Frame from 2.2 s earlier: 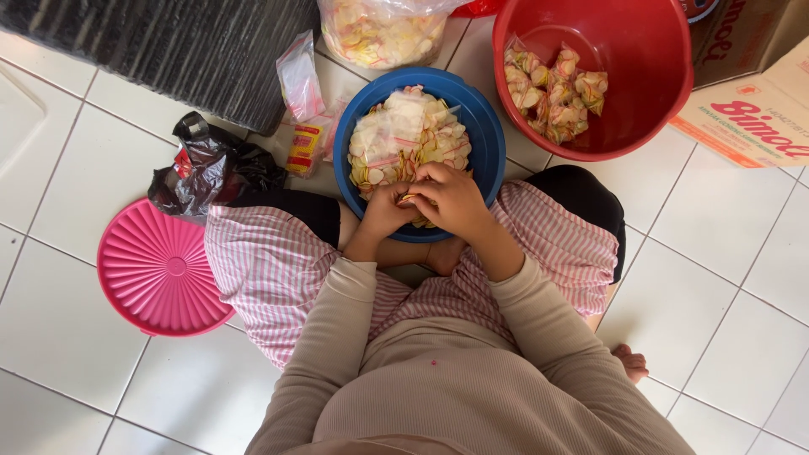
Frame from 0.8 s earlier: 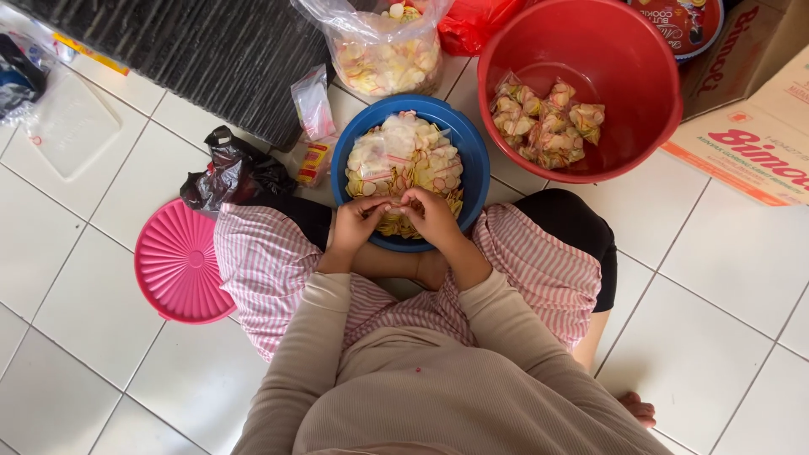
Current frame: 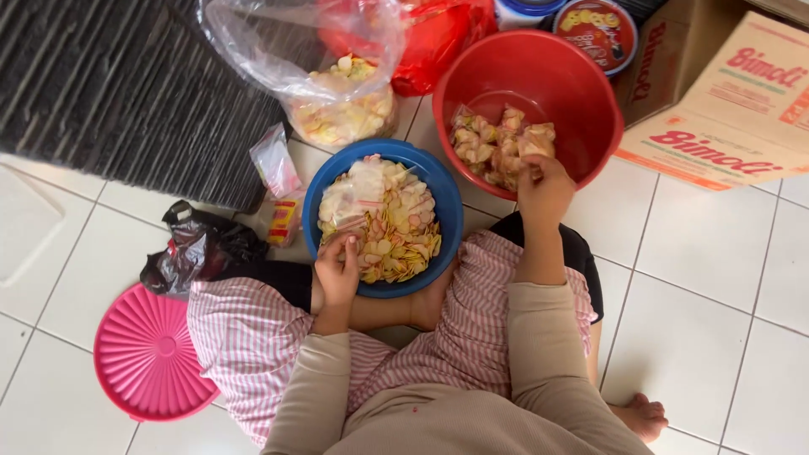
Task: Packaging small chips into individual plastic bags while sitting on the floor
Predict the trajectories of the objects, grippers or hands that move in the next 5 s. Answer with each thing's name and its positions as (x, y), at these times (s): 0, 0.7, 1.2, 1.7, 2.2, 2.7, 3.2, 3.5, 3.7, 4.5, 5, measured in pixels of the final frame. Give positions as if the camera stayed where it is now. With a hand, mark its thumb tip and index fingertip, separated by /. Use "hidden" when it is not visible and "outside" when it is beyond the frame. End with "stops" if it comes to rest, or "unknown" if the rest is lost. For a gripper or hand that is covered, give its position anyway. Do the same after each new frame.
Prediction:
small clear plastic chip bag: hidden (354, 212) (358, 219) (355, 216) (363, 219) (362, 225) (366, 232) (369, 231) (366, 237) (363, 246) (364, 246)
left hand: (349, 235)/(360, 232) (337, 237)/(343, 228) (343, 227)/(352, 222) (350, 218)/(356, 221) (356, 225)/(361, 236) (359, 226)/(363, 225) (362, 236)/(363, 245) (361, 239)/(361, 251) (359, 239)/(360, 252) (382, 241)/(374, 243) (375, 242)/(375, 228)
right hand: (524, 166)/(524, 163) (359, 219)/(353, 210) (366, 210)/(362, 209) (361, 220)/(353, 218) (370, 222)/(369, 222) (369, 235)/(373, 232) (375, 234)/(376, 239) (381, 228)/(390, 236) (382, 231)/(375, 243) (411, 221)/(415, 217) (392, 235)/(393, 231)

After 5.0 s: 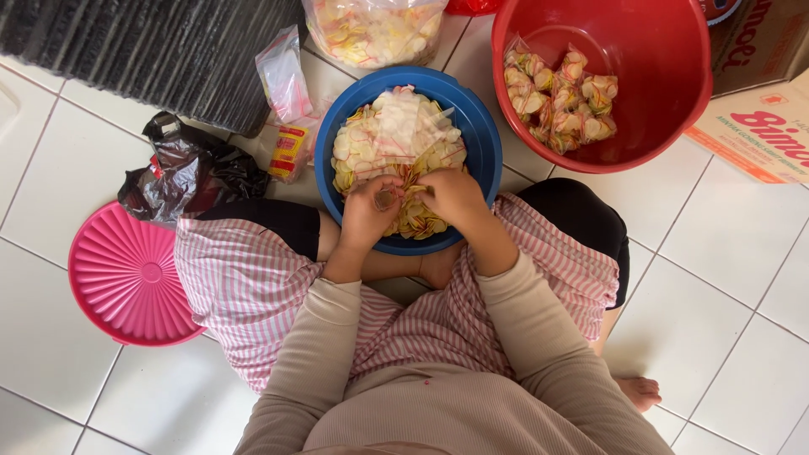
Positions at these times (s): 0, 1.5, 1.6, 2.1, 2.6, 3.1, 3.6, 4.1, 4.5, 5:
left hand: (397, 197)/(401, 180) (406, 192)/(403, 182) (408, 193)/(402, 181) (403, 199)/(401, 202) (408, 198)/(403, 192) (408, 197)/(405, 191) (405, 205)/(403, 203) (408, 200)/(410, 192) (416, 200)/(407, 185) (423, 215)/(415, 195)
right hand: (417, 190)/(418, 185) (406, 193)/(416, 192) (412, 188)/(416, 192) (391, 197)/(386, 194) (415, 189)/(419, 177) (421, 176)/(421, 168) (400, 192)/(392, 192) (400, 188)/(393, 189) (420, 182)/(420, 171) (412, 172)/(407, 163)

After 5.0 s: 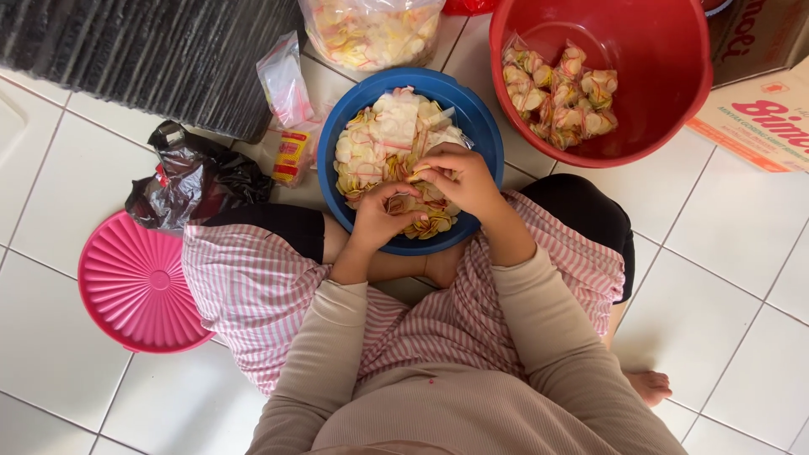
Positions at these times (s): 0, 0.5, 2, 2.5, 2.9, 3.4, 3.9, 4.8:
small clear plastic chip bag: (401, 205) (396, 205) (400, 217) (391, 221) (386, 220) (378, 213) (376, 222) (377, 223)
left hand: (427, 214)/(419, 194) (422, 205)/(412, 199) (421, 223)/(418, 205) (407, 223)/(404, 205) (405, 223)/(399, 205) (405, 217)/(396, 203) (403, 221)/(394, 214) (393, 221)/(392, 214)
right hand: (415, 172)/(410, 163) (402, 193)/(396, 192) (428, 201)/(426, 198) (397, 204)/(405, 219) (387, 215)/(387, 208) (374, 204)/(381, 196) (414, 209)/(417, 206) (379, 224)/(383, 222)

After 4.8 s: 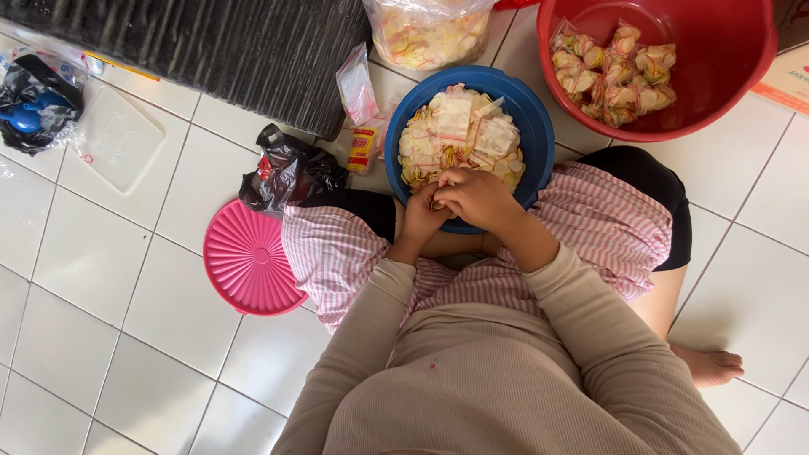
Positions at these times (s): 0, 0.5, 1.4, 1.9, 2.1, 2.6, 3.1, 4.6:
small clear plastic chip bag: (437, 202) (423, 192) (450, 212) (444, 213) (449, 215) (456, 196) (525, 143) (595, 24)
left hand: (451, 201)/(450, 195) (444, 187)/(441, 181) (460, 210)/(466, 190) (464, 206)/(468, 193) (468, 206)/(475, 193) (470, 203)/(450, 171) (454, 192)/(452, 175) (469, 195)/(467, 193)
right hand: (440, 201)/(443, 199) (464, 204)/(466, 195) (462, 208)/(450, 200) (476, 209)/(466, 197) (477, 208)/(469, 200) (488, 195)/(489, 193) (540, 141)/(545, 141) (488, 137)/(489, 121)

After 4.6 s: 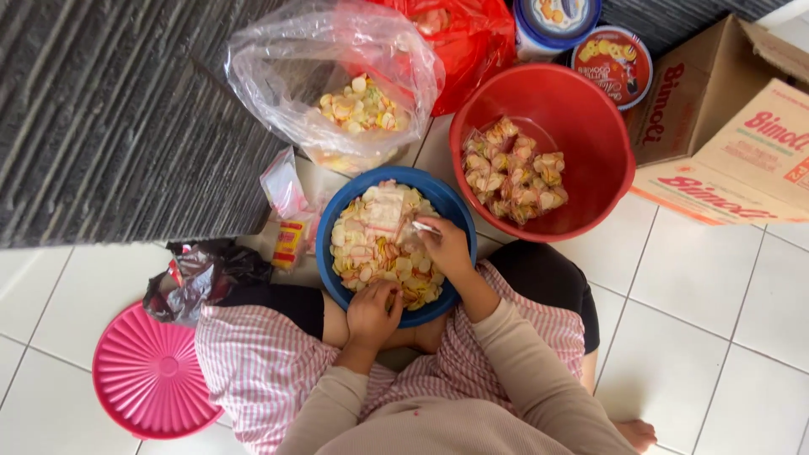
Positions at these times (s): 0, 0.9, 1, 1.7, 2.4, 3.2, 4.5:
small clear plastic chip bag: (418, 229) (388, 285) (389, 288) (395, 299) (401, 322) (393, 294) (395, 284)
left hand: (400, 290)/(398, 288) (384, 289)/(386, 290) (387, 286)/(387, 288) (395, 294)/(397, 285) (400, 319)/(400, 313) (389, 305)/(384, 306) (396, 280)/(405, 268)
right hand: (416, 232)/(416, 218) (396, 284)/(389, 273) (395, 289)/(393, 291) (396, 300)/(401, 302) (402, 317)/(403, 319) (401, 290)/(402, 290) (398, 284)/(391, 276)

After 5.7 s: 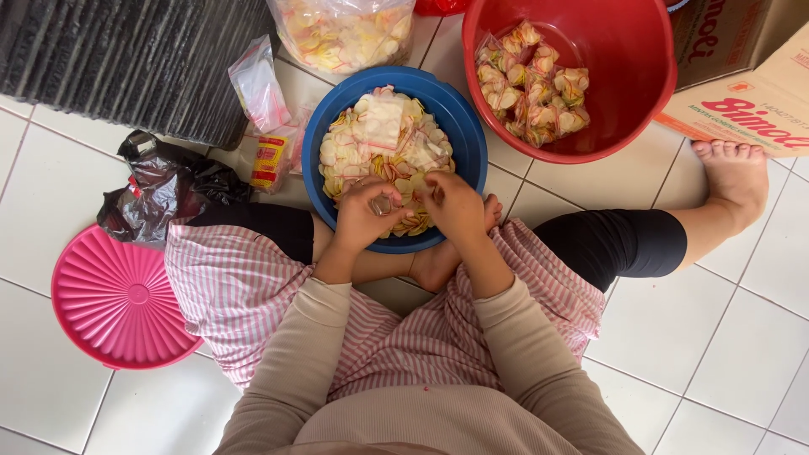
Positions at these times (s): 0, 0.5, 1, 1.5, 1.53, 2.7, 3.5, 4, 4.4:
small clear plastic chip bag: (380, 205) (376, 199) (387, 200) (393, 203) (392, 203) stops
left hand: (408, 211)/(398, 202) (395, 199)/(393, 188) (397, 199)/(397, 187) (400, 205)/(402, 189) (400, 205)/(402, 189) (404, 210)/(404, 195) (410, 213)/(410, 184) (413, 211)/(413, 205) (419, 216)/(411, 201)
right hand: (423, 189)/(427, 183) (416, 193)/(410, 188) (410, 192)/(412, 180) (413, 189)/(413, 178) (413, 189)/(413, 178) (404, 191)/(399, 175) (398, 204)/(393, 205) (412, 210)/(401, 206) (421, 199)/(426, 193)

